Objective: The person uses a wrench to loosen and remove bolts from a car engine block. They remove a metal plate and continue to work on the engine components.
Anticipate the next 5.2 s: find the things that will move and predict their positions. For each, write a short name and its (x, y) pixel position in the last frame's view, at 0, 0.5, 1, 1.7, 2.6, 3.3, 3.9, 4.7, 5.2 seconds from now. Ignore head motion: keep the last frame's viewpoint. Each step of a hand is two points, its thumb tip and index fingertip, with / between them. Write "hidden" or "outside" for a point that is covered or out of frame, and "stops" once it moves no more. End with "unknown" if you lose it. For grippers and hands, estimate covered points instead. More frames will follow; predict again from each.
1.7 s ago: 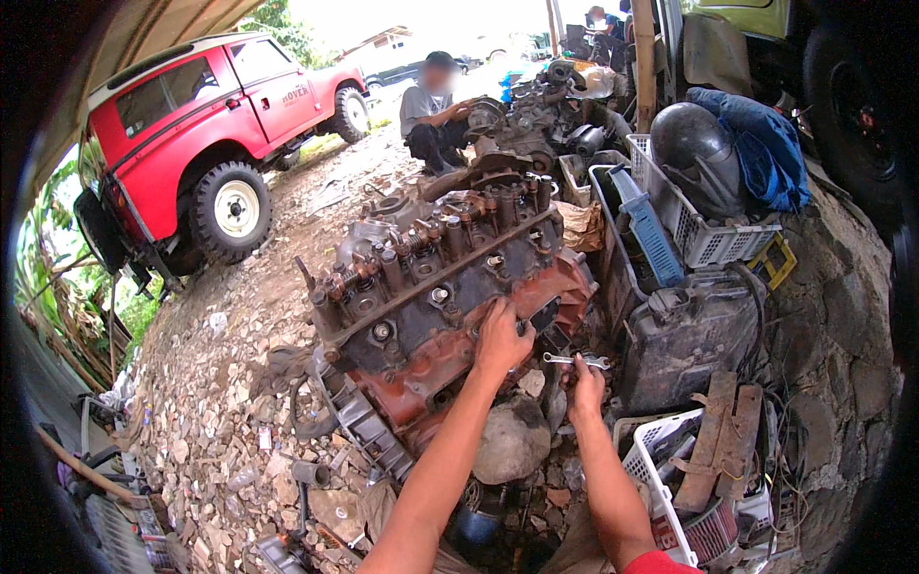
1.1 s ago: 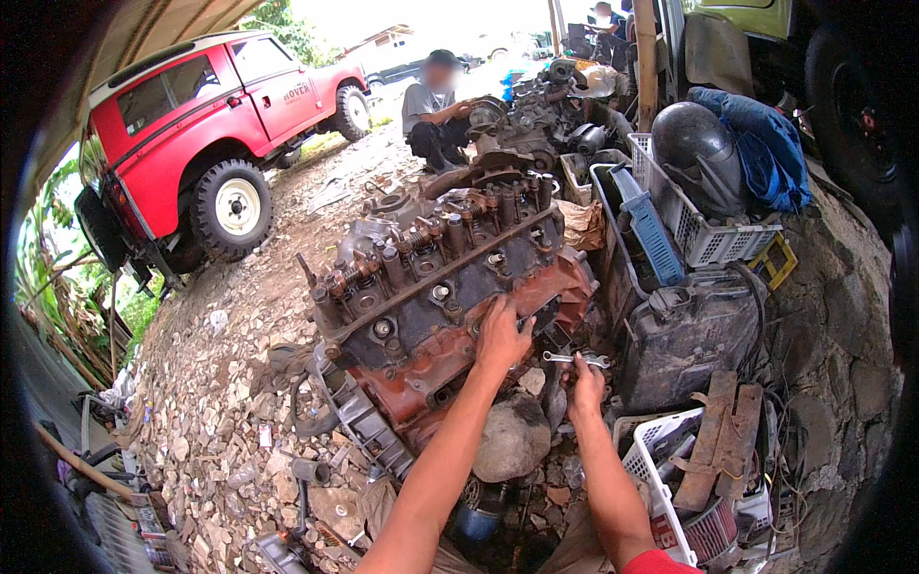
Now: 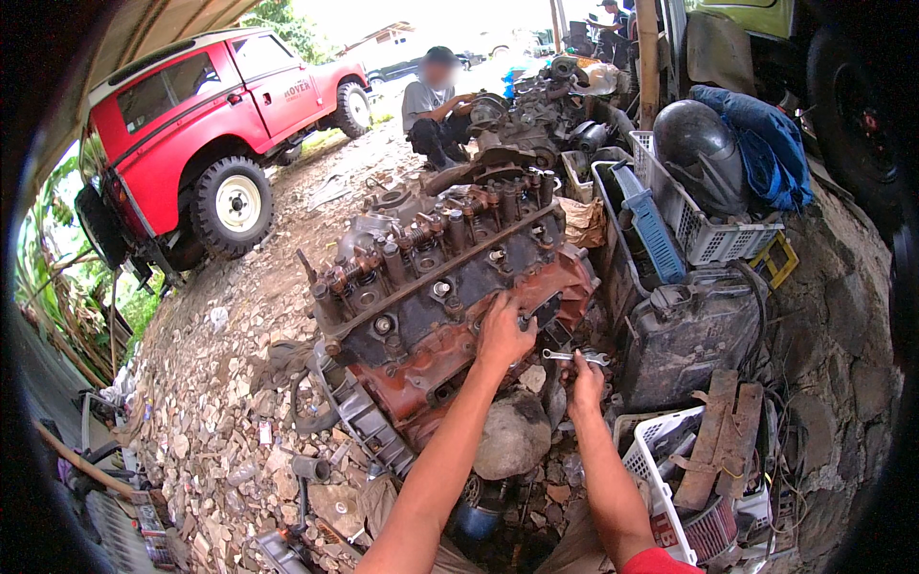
silver combination wrench: (576, 357) (575, 357) (566, 353) (568, 355) (569, 356) (567, 355) (567, 356) (575, 365) (464, 437)
small dark bolt: hidden hidden hidden hidden hidden hidden hidden (516, 309) (434, 441)
left hand: (533, 316)/(520, 302) (532, 317)/(520, 307) (532, 319)/(518, 306) (533, 316)/(517, 304) (533, 320)/(518, 301) (532, 317)/(517, 301) (534, 319)/(519, 300) (532, 307)/(521, 298) (431, 446)/(430, 437)
right hand: (579, 352)/(572, 358) (578, 351)/(571, 357) (566, 350)/(562, 357) (569, 350)/(566, 358) (569, 350)/(566, 358) (567, 351)/(562, 358) (567, 350)/(561, 359) (578, 348)/(568, 362) (440, 443)/(443, 436)

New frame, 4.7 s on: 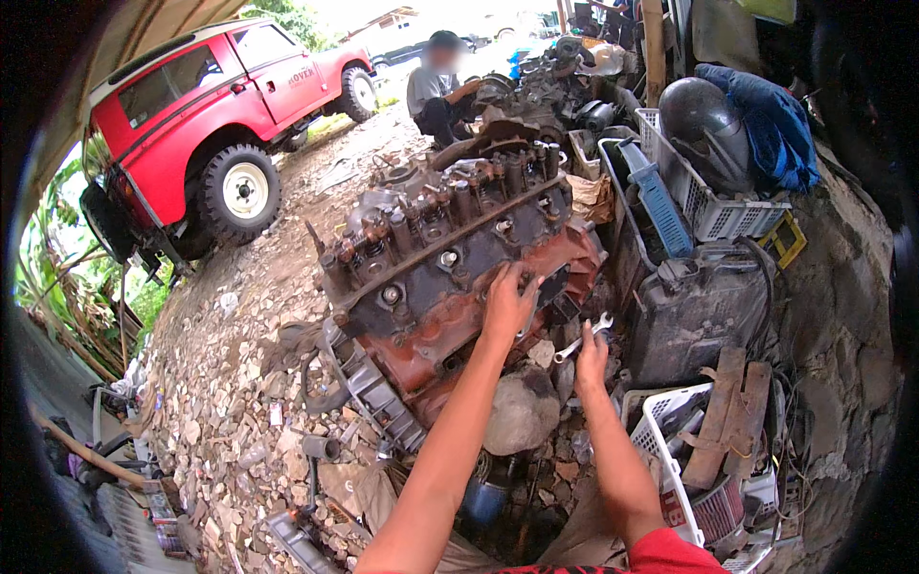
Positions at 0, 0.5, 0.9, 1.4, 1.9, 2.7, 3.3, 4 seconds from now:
silver combination wrench: (583, 339) (473, 408) (386, 445) (403, 479) (395, 435) (527, 283) (530, 287) (539, 283)
small dark bolt: (524, 281) (443, 412) (362, 452) (355, 473) hidden hidden hidden hidden
left hand: (540, 279)/(529, 271) (440, 418)/(439, 409) (352, 449)/(363, 453) (359, 463)/(354, 463) (357, 423)/(360, 422) (493, 339)/(485, 310) (517, 332)/(494, 292) (521, 334)/(502, 293)
right hand: (586, 322)/(576, 336) (448, 414)/(452, 408) (368, 454)/(370, 448) (396, 488)/(404, 487) (391, 439)/(392, 435) (536, 268)/(535, 284) (612, 290)/(605, 291) (592, 238)/(586, 230)

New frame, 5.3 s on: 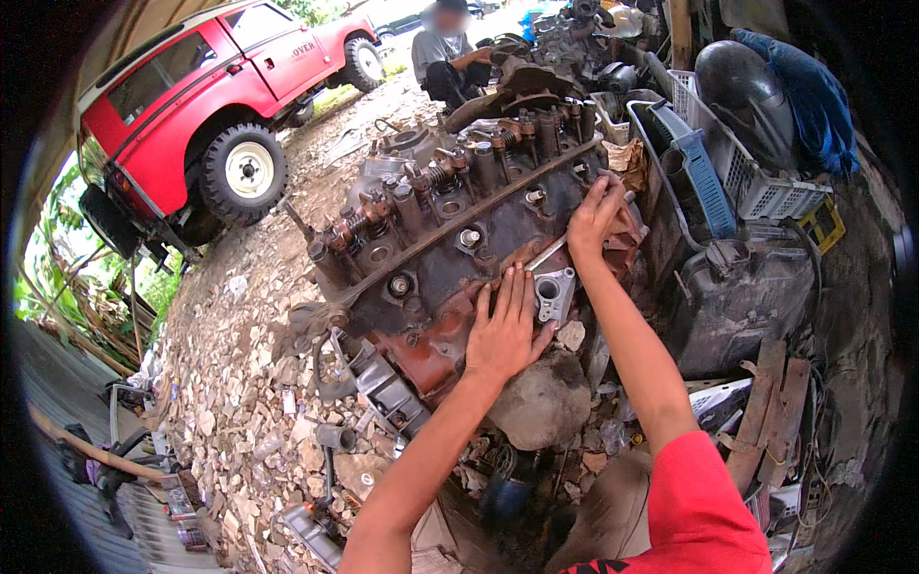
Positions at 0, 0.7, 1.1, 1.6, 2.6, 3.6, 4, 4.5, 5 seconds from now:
silver combination wrench: (551, 251) (552, 246) (559, 281) (523, 301) (538, 300) (551, 259) (564, 301) (522, 302) (516, 315)
right hand: (601, 181)/(605, 178) (563, 226)/(571, 234) (584, 281)/(578, 282) (536, 328)/(537, 327) (555, 302)/(555, 307) (579, 229)/(573, 252) (605, 290)/(594, 299) (538, 330)/(523, 330) (516, 333)/(504, 340)

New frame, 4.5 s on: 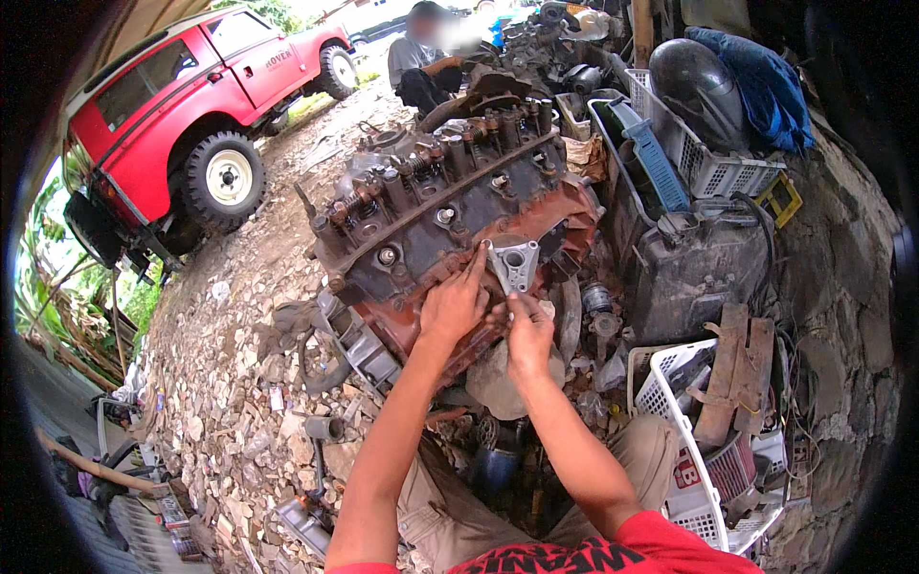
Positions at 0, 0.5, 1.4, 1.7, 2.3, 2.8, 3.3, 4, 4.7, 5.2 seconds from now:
silver combination wrench: (500, 273) (495, 285) (522, 237) (515, 225) (499, 286) (488, 288) (529, 230) (524, 275) (493, 293) (532, 240)
right hand: (515, 295)/(502, 296) (496, 298)/(485, 306) (541, 215)/(547, 226) (527, 191)/(531, 206) (504, 304)/(503, 310) (486, 296)/(488, 302) (554, 207)/(552, 218) (544, 281)/(543, 290) (493, 316)/(493, 323) (562, 225)/(559, 240)

